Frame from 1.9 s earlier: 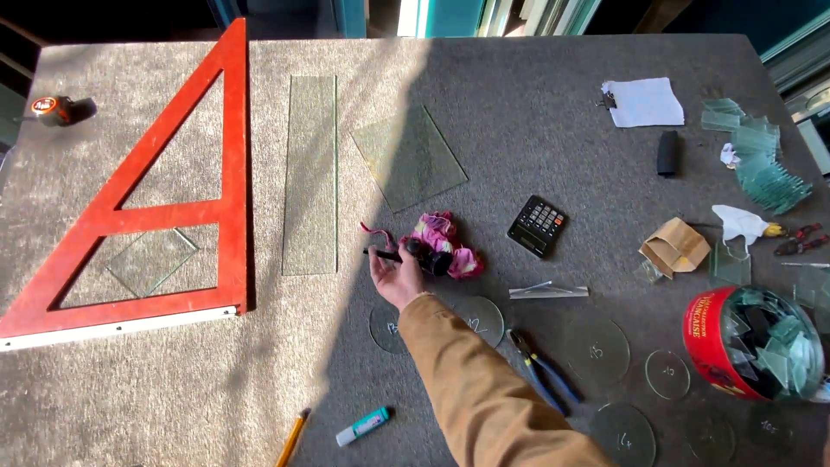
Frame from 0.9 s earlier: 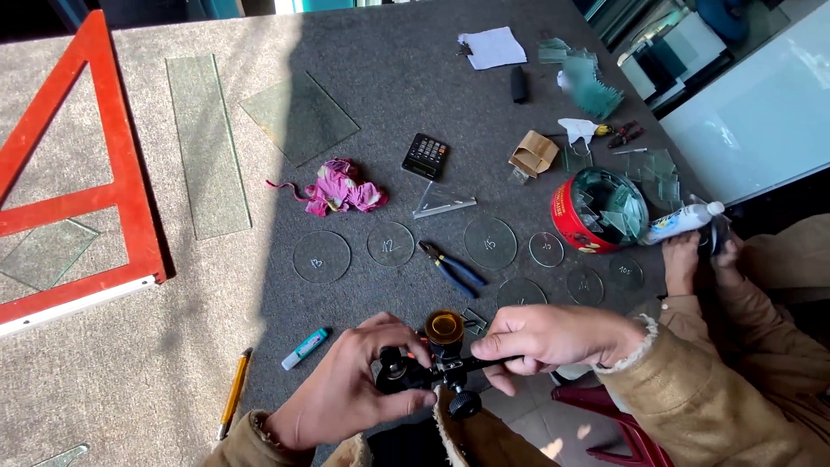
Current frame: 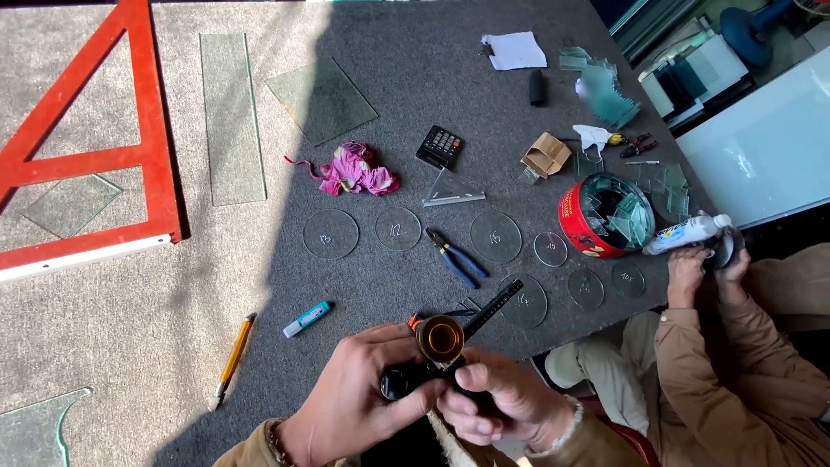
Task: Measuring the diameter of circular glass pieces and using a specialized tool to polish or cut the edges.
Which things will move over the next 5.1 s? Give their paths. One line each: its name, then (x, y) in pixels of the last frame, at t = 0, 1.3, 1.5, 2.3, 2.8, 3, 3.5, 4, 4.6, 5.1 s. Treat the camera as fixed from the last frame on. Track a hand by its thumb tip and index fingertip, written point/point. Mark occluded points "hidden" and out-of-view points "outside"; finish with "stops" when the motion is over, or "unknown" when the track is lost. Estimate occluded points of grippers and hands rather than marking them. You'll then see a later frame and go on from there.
black circle glass cutter with amber cap: (438, 355) (416, 357) (413, 352) (410, 337) (420, 316) (421, 312) (440, 298) (446, 296) (463, 293) (464, 290)
left hand: (443, 380)/(439, 370) (425, 372)/(430, 376) (420, 362)/(425, 371) (408, 347)/(414, 357) (419, 342)/(413, 337) (432, 338)/(406, 343) (432, 324)/(401, 339) (430, 325)/(404, 332) (433, 330)/(398, 312) (425, 318)/(389, 323)
right hand: (458, 374)/(471, 408) (449, 400)/(471, 409) (432, 410)/(462, 398) (411, 385)/(426, 376) (422, 323)/(407, 283) (427, 322)/(412, 286) (445, 315)/(424, 272) (449, 318)/(432, 264) (470, 315)/(456, 259) (476, 316)/(451, 268)

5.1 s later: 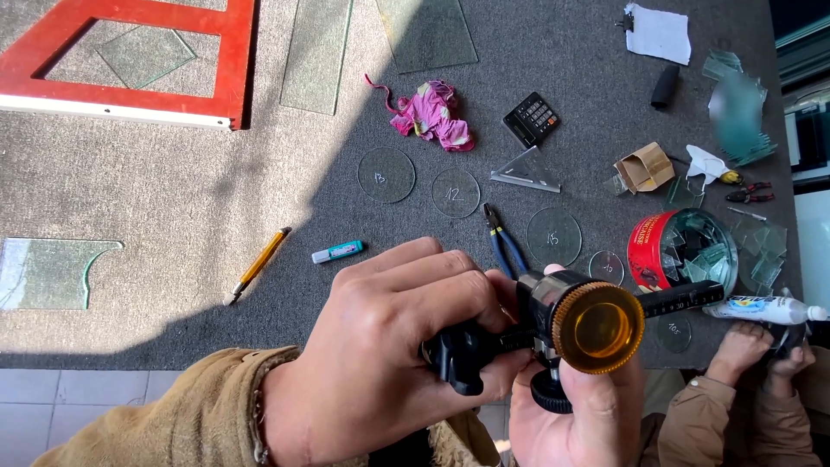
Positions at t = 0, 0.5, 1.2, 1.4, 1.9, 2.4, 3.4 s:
black circle glass cutter with amber cap: (580, 328) (581, 345) (571, 343) (570, 344) (561, 337) stops
left hand: (535, 353)/(487, 341) (537, 359)/(490, 348) (532, 355)/(483, 344) (533, 356)/(483, 343) (531, 352)/(472, 343) (532, 354)/(468, 344) (527, 352)/(472, 336)
right hand: (573, 357)/(551, 282) (577, 363)/(548, 283) (566, 372)/(535, 283) (567, 375)/(534, 282) (567, 385)/(533, 284) (561, 390)/(527, 281) (546, 392)/(513, 274)

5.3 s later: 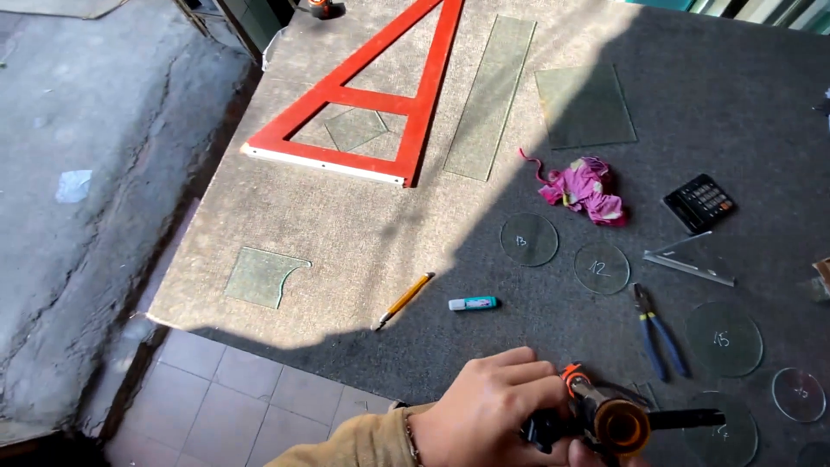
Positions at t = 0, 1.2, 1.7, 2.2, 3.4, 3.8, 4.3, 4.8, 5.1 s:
black circle glass cutter with amber cap: (612, 422) outside outside outside (477, 409) (417, 394) (357, 354) (334, 323) (336, 320)
glass offcut with a curved notch: (261, 276) (261, 276) (261, 276) (261, 276) (261, 276) (263, 282) (320, 316) (313, 306) (317, 308)
left hand: (583, 439)/(557, 420) outside outside outside (332, 366)/(321, 327) (262, 284)/(239, 261) (301, 322)/(301, 280) (308, 337)/(320, 303) (306, 329)/(317, 297)

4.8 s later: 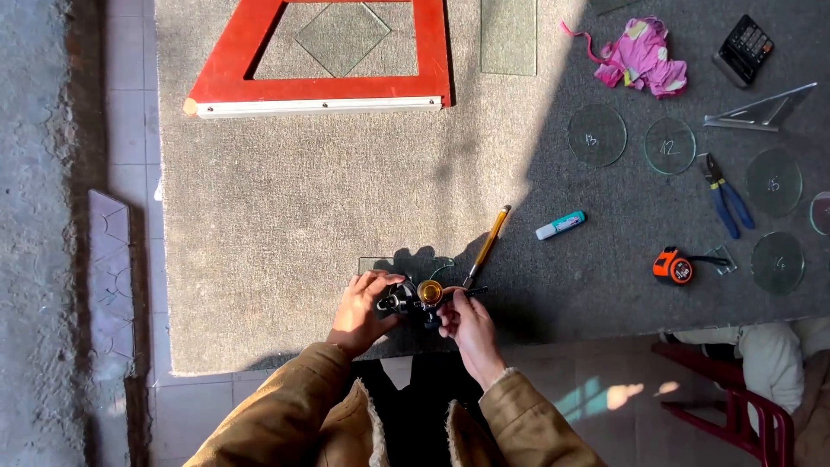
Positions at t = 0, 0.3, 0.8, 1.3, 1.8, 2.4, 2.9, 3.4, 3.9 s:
left hand: (403, 322)/(402, 282) (389, 313)/(386, 274) (389, 315)/(388, 279) (397, 317)/(394, 293) (402, 320)/(393, 279) (394, 325)/(390, 284) (397, 315)/(391, 281) (389, 309)/(391, 275) (374, 301)/(381, 271)

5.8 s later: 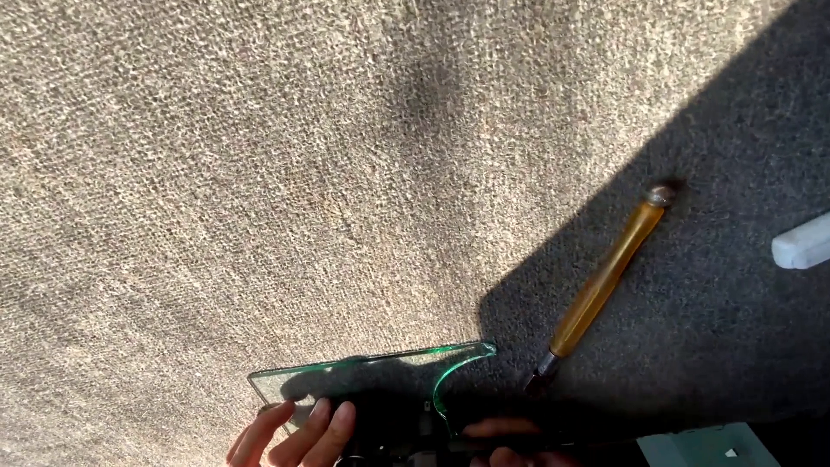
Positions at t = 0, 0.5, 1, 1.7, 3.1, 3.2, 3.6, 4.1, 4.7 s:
black circle glass cutter with amber cap: (428, 455) (432, 455) (435, 456) (356, 422) (435, 452) (439, 453) outside outside (445, 446)
left hand: (344, 447)/(353, 408) (353, 452)/(349, 411) (361, 448)/(350, 404) (306, 451)/(329, 415) (333, 458)/(340, 407) (336, 452)/(341, 406) (341, 458)/(338, 408) outside/(339, 409) (340, 456)/(345, 412)
right hand: (494, 450)/(469, 434) (504, 432)/(513, 436) (498, 456)/(473, 437) (385, 324)/(371, 272) (532, 415)/(533, 408) (530, 416)/(532, 410) unknown

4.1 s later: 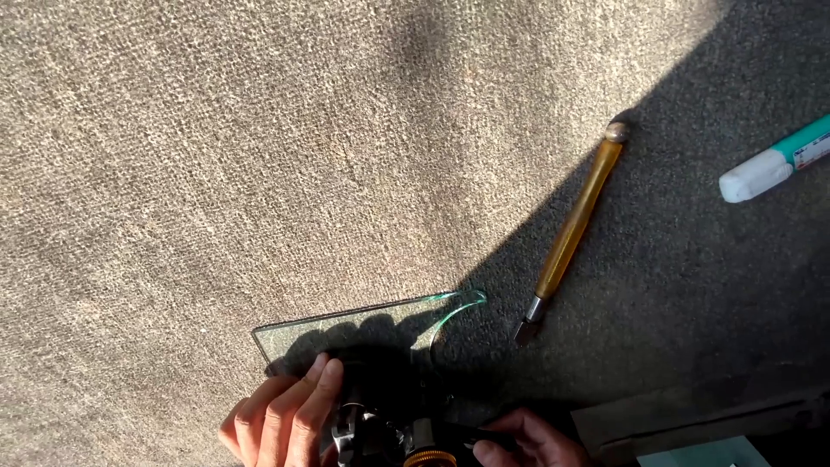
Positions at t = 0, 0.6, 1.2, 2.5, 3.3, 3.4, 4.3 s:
black circle glass cutter with amber cap: (427, 441) (437, 400) (407, 446) (348, 417) (406, 425) (415, 400) (341, 368)
left hand: (334, 428)/(333, 362) (334, 410)/(339, 361) (351, 412)/(322, 366) (361, 389)/(347, 353) (349, 397)/(299, 323) (329, 393)/(270, 323) (326, 406)/(284, 328)

